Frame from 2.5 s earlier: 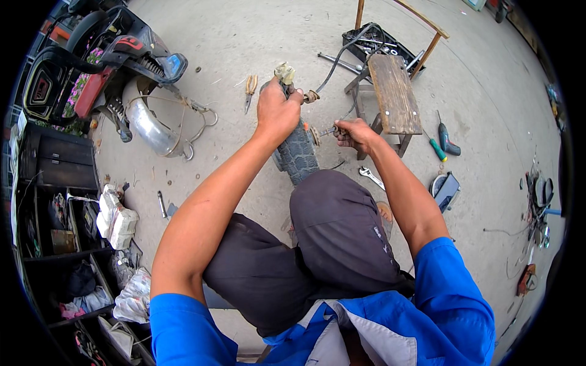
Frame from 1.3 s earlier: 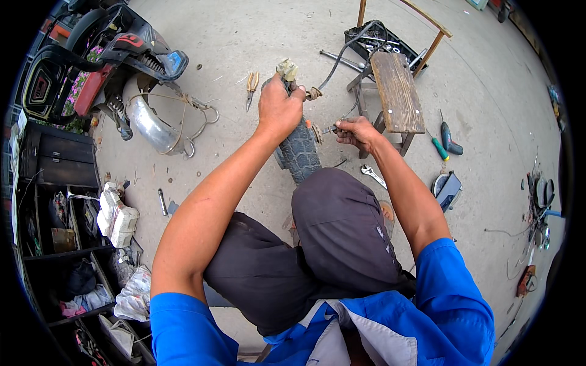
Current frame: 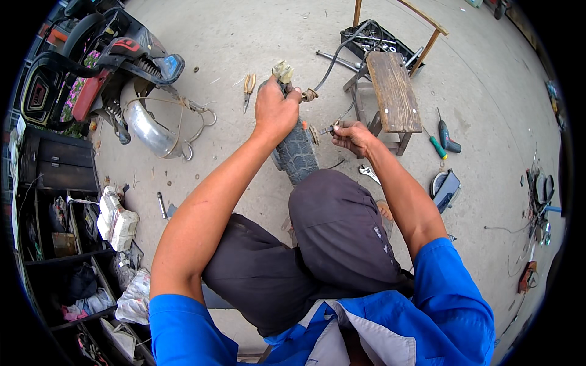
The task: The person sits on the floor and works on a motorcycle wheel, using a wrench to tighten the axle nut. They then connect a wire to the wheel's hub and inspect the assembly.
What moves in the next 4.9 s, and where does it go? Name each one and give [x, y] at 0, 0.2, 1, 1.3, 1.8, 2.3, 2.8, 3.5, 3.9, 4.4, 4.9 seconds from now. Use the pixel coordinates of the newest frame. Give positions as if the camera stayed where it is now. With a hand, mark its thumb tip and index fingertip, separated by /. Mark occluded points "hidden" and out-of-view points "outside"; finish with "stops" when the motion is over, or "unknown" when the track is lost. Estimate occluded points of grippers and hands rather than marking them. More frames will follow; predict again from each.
black motor cable with connector: [344, 45] [344, 45] [340, 41] [345, 41] [347, 34] [343, 41] [344, 43] [344, 40] [346, 40] [346, 30] [338, 26]

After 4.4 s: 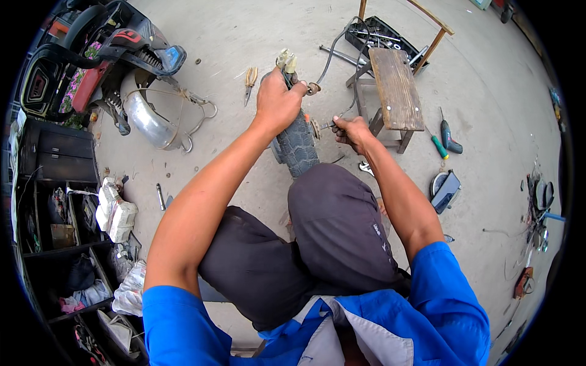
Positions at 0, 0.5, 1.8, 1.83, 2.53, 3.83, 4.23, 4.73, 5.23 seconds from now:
black motor cable with connector: [350, 24] [341, 20] [339, 33] [340, 33] [336, 33] [344, 18] [336, 16] [336, 17] [340, 18]
left hand: [302, 83]/[293, 84] [301, 83]/[291, 84] [305, 86]/[301, 85] [305, 86]/[301, 85] [303, 88]/[298, 87] [296, 90]/[292, 92] [284, 93]/[284, 90] [287, 92]/[283, 93] [293, 90]/[286, 90]

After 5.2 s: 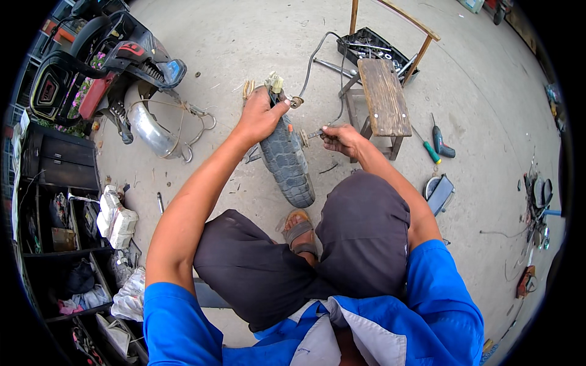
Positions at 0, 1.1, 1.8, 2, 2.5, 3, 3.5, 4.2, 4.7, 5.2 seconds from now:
black motor cable with connector: [329, 33] [331, 46] [327, 44] [326, 44] [326, 45] [325, 44] [324, 42] [326, 39] [329, 43] [329, 34]
left hand: [286, 103]/[280, 102] [299, 99]/[288, 96] [296, 98]/[287, 85] unknown

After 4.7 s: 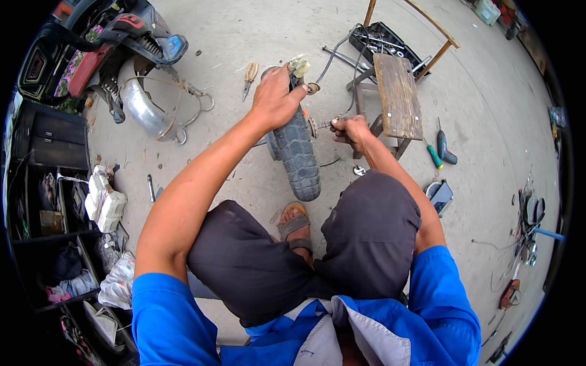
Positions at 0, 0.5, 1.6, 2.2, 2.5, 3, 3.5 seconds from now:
scooter wheel with hub motor: [294, 143] [288, 143] [280, 146] [250, 160] [245, 169] stops
black motor cable with connector: [352, 33] [352, 23] [298, 26] [256, 63] [240, 71] [233, 78] [234, 78]
left hand: [304, 85]/[295, 80] [293, 86]/[286, 83] [270, 97]/[255, 81] [203, 142]/[198, 135] [193, 165]/[190, 156] [192, 170]/[191, 164] [186, 169]/[191, 167]
right hand: [332, 122]/[333, 125] [329, 122]/[330, 127] [319, 122]/[321, 127] [279, 142]/[289, 146] [261, 155]/[272, 156] [260, 166]/[267, 158] [349, 189]/[353, 185]

